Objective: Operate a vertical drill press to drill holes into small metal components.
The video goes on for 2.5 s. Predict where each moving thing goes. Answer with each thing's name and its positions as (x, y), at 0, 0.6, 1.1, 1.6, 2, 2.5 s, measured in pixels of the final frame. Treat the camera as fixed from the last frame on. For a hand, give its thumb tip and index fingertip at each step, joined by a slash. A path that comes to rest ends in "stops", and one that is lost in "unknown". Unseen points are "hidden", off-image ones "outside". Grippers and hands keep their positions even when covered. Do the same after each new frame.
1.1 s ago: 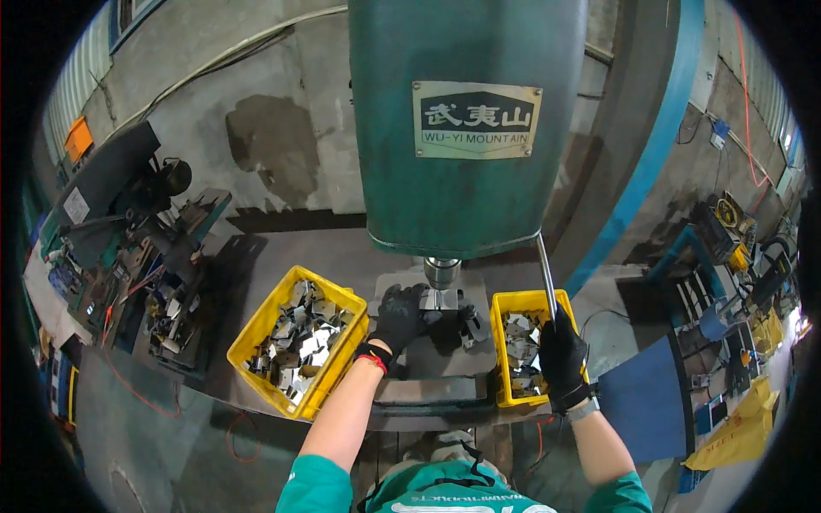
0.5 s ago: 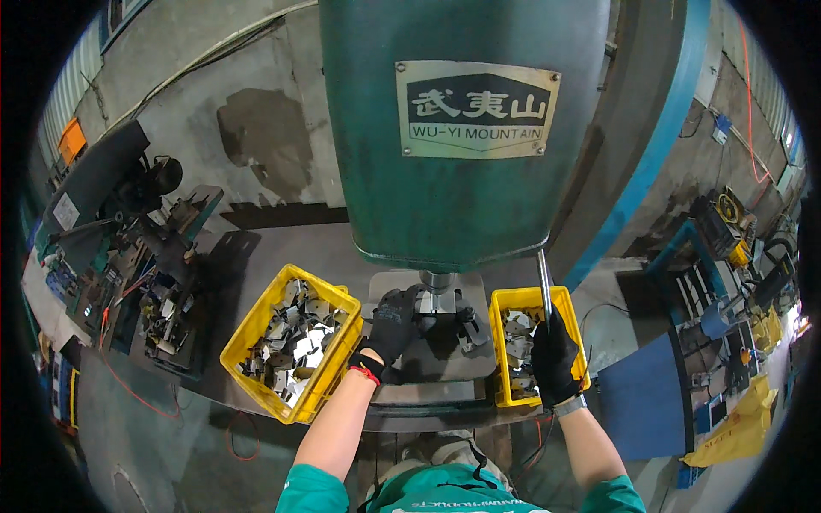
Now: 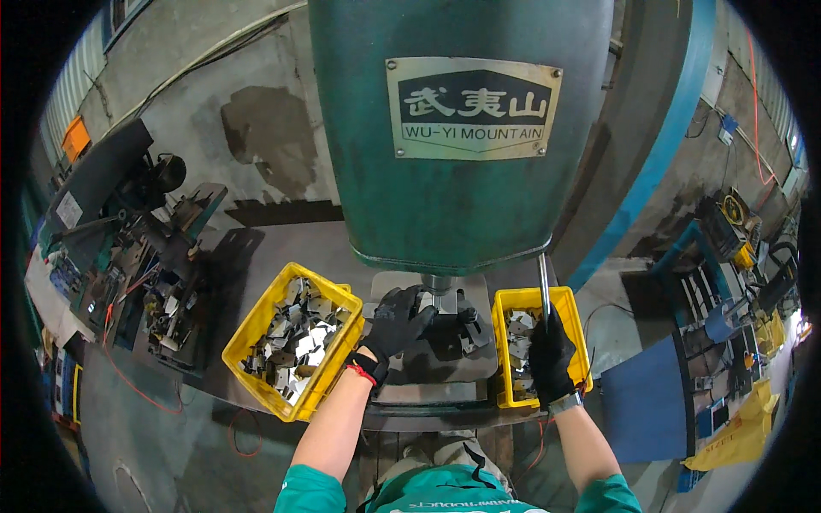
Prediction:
steel drill press feed lever: (545, 292) (552, 280) (556, 275) (560, 279) (568, 284) (557, 285)
right hand: (539, 328)/(547, 309) (547, 325)/(554, 307) (554, 326)/(557, 310) (561, 335)/(568, 315) (569, 339)/(577, 321) (554, 331)/(561, 312)

